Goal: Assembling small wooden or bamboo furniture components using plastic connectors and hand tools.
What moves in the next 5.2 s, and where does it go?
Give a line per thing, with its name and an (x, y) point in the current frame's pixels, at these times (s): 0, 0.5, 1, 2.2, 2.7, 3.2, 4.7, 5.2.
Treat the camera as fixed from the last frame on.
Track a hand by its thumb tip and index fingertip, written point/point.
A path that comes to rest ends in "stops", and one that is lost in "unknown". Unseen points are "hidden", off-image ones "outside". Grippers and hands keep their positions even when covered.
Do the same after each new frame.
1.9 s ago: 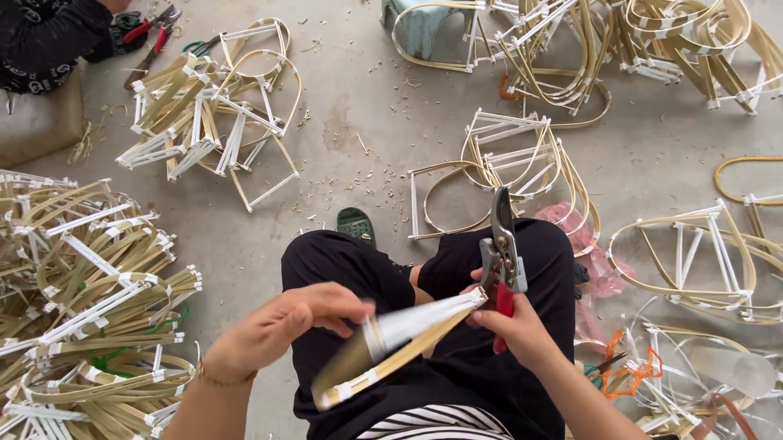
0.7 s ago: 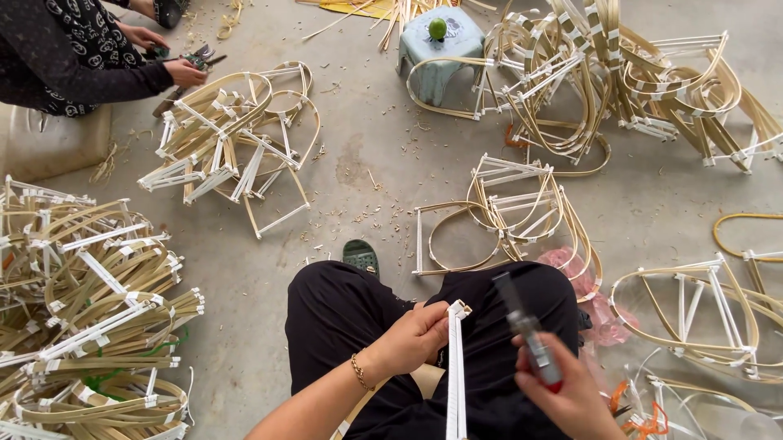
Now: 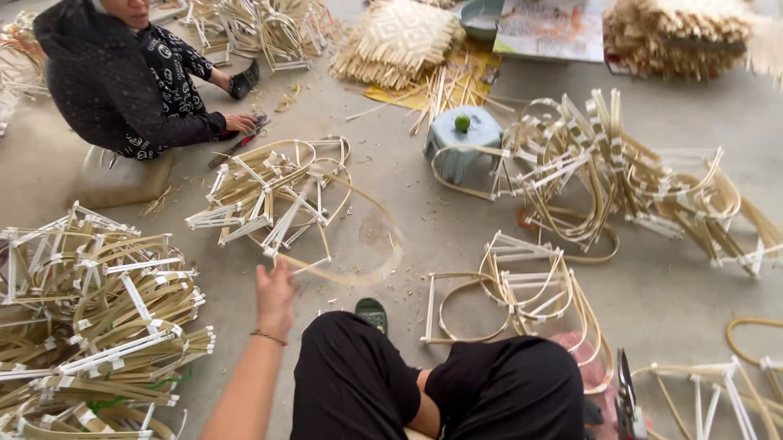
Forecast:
U-shaped bamboo frame with white crossbar: (336, 235) (410, 199) stops
U-shaped bamboo frame with white crossbar: (465, 308) (465, 308) (465, 308) (465, 307) (407, 315) (442, 350) (449, 348) (453, 364)
left hand: (291, 266)/(289, 274) (368, 320)/(358, 317) (372, 326)/(363, 323) (376, 328)/(364, 325) (352, 304)/(376, 307) (367, 339)/(379, 357) (395, 327)/(395, 314) (397, 331)/(402, 313)

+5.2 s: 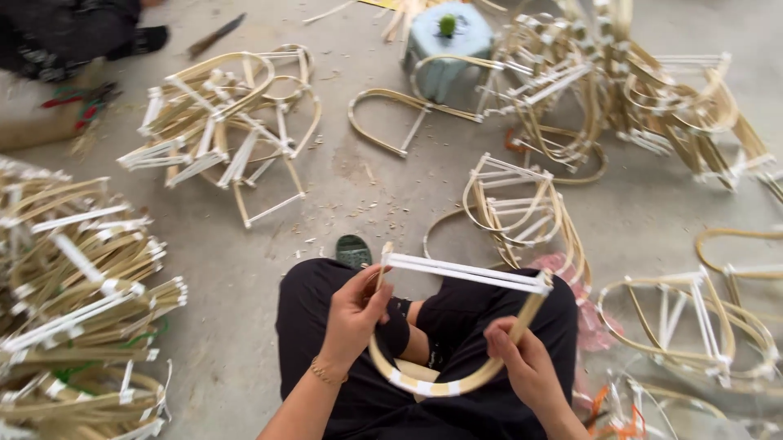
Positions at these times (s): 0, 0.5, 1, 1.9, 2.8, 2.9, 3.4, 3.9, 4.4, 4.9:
red-handled pruning shears: hidden hidden hidden (512, 336) (610, 373) (573, 381) (514, 400) (504, 389) (596, 349) (554, 345)
U-shaped bamboo frame with white crossbar: (453, 320) (459, 344) (414, 365) (363, 360) (417, 405) (425, 412) (440, 423) (434, 420) (323, 339) (286, 196)
left hand: (388, 289)/(392, 267) (415, 325)/(414, 294) (400, 301)/(404, 278) (450, 327)/(457, 341) (475, 332)/(485, 341) (477, 342)/(487, 349) (472, 353)/(482, 350) (469, 349)/(477, 353) (355, 243)/(369, 256) (326, 265)/(314, 251)
right hand: (499, 336)/(492, 337) (567, 305)/(532, 291) (509, 316)/(490, 330) (518, 357)/(535, 350) (587, 409)/(580, 390) (566, 439)/(565, 402) outside/(526, 378) (522, 430)/(514, 370) (574, 384)/(571, 352) (542, 362)/(563, 340)

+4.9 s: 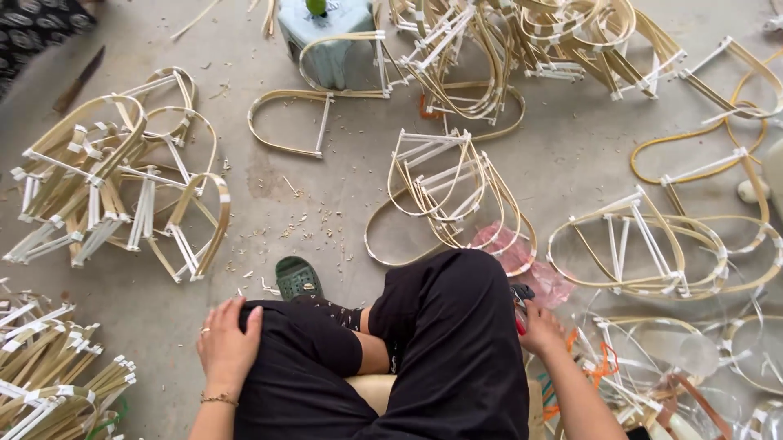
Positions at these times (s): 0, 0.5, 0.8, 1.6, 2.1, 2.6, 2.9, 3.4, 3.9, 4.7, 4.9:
red-handled pruning shears: (520, 306) hidden hidden hidden hidden hidden hidden hidden (511, 314) (503, 323) (532, 307)
U-shaped bamboo frame with white crossbar: (428, 174) (427, 176) (421, 190) (250, 346) (255, 386) outside outside outside (325, 364) (387, 362) (375, 370)
left hand: (256, 310)/(240, 299) (266, 318)/(249, 307) (265, 319)/(248, 309) (304, 316)/(305, 295) (303, 346)/(297, 325) (298, 348)/(288, 328) (294, 341)/(299, 327) (288, 332)/(304, 325) (317, 312)/(330, 313) (358, 333)/(370, 345) (358, 333)/(373, 343)
right hand: (511, 326)/(527, 298) (424, 222)/(421, 205) (434, 232)/(434, 226) (414, 362)/(403, 339) (428, 329)/(420, 298) (431, 359)/(421, 326) (434, 381)/(425, 335) (420, 417)/(413, 356) (544, 316)/(548, 301) (507, 325)/(514, 309) (554, 327)/(562, 310)

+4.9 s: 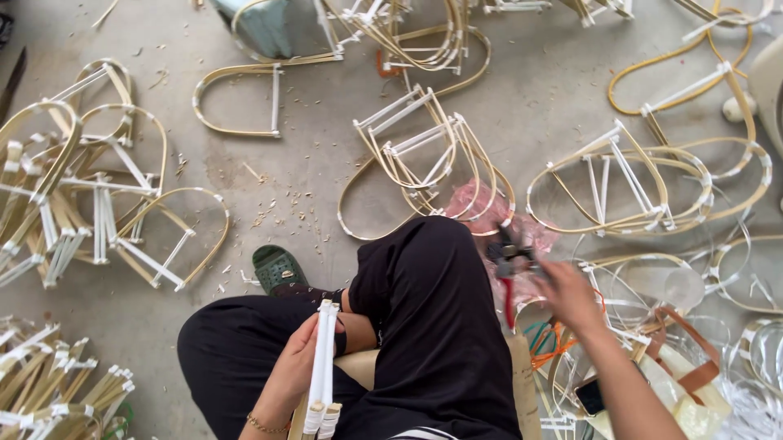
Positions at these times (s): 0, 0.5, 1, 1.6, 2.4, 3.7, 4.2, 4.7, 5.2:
red-handled pruning shears: (509, 263) (469, 331) (487, 328) (422, 392) (420, 378) (421, 358) (536, 253) hidden hidden
U-shaped bamboo frame with white crossbar: (321, 373) (351, 401) (388, 407) (386, 414) (386, 410) (360, 417) (110, 253) (209, 216) (209, 216)
U-shaped bamboo frame with white crossbar: (406, 137) (406, 137) (406, 137) (406, 137) (406, 137) (406, 137) (406, 137) (406, 137) (413, 164)
left hand: (325, 321)/(342, 329) (343, 348)/(362, 337) (354, 368)/(371, 344) (351, 374)/(367, 357) (356, 367)/(370, 354) (363, 357)/(376, 346) (120, 306)/(124, 311) (223, 341)/(190, 327) (224, 347)/(190, 337)
right hand: (533, 280)/(539, 262) (487, 359)/(491, 303) (497, 383)/(489, 343) (446, 412)/(440, 379) (450, 413)/(426, 344) (453, 382)/(434, 338) (524, 278)/(547, 254) (476, 231)/(487, 204) (435, 197)/(435, 187)

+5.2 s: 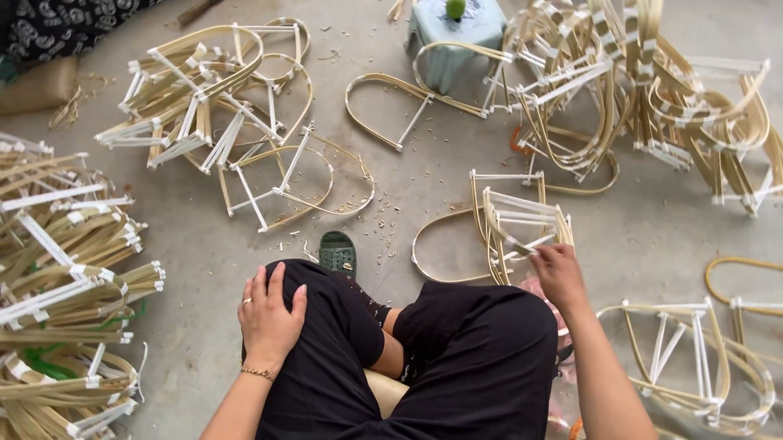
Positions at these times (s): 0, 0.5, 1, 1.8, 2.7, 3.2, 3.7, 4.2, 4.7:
red-handled pruning shears: hidden hidden hidden hidden (564, 353) (564, 353) (557, 363) (526, 402) (545, 415)
U-shaped bamboo frame with white crossbar: (520, 222) (404, 292) (419, 354) (418, 348) (422, 420) (353, 358) (357, 368) (364, 383) (408, 429)
left hand: (302, 289)/(279, 265) (346, 261)/(361, 284) (336, 312)/(346, 339) (349, 304)/(357, 294) (477, 362)/(485, 340) (418, 336)/(424, 344) (408, 360)/(412, 368) (423, 364)/(426, 370) (433, 387)/(452, 376)
right hand: (529, 261)/(532, 252) (449, 369)/(457, 339) (492, 353)/(465, 344) (445, 422)/(446, 385) (453, 370)/(443, 366) (566, 372)/(575, 367) (553, 380)/(550, 384) (516, 429)/(546, 388) outside/(526, 428)

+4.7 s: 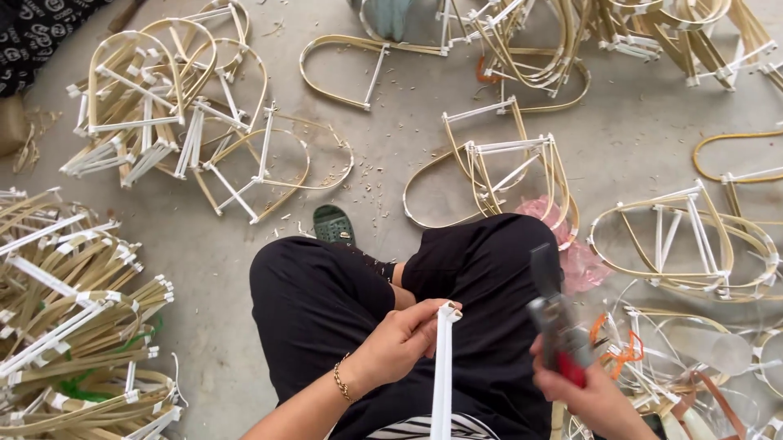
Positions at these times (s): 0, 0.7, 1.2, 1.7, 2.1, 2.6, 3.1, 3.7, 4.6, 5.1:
red-handled pruning shears: (554, 324) (531, 328) (533, 326) (522, 335) (583, 282) hidden hidden hidden (548, 270) (548, 270)
U-shaped bamboo frame with white crossbar: (434, 373) (435, 369) (397, 367) (325, 317) (307, 82) stops
U-shaped bamboo frame with white crossbar: (522, 189) (522, 189) (522, 189) (522, 189) (522, 189) (522, 189) (510, 141) (398, 254) (423, 233) (425, 251)
left hand: (442, 320)/(458, 308) (439, 318)/(452, 293) (431, 306)/(448, 290) (307, 232)/(333, 236) (306, 242)/(286, 223) (313, 248)/(300, 235) (327, 245)/(315, 233) (370, 253)/(384, 238) (420, 297)/(422, 285) (423, 303)/(421, 289)
right hand: (545, 379)/(543, 345) (510, 374)/(519, 338) (527, 372)/(526, 325) (526, 380)/(525, 317) (575, 303)/(590, 288) (533, 238)/(552, 225) (554, 192)/(554, 175) (476, 336)/(478, 303) (573, 273)/(570, 267) (569, 288)/(574, 283)

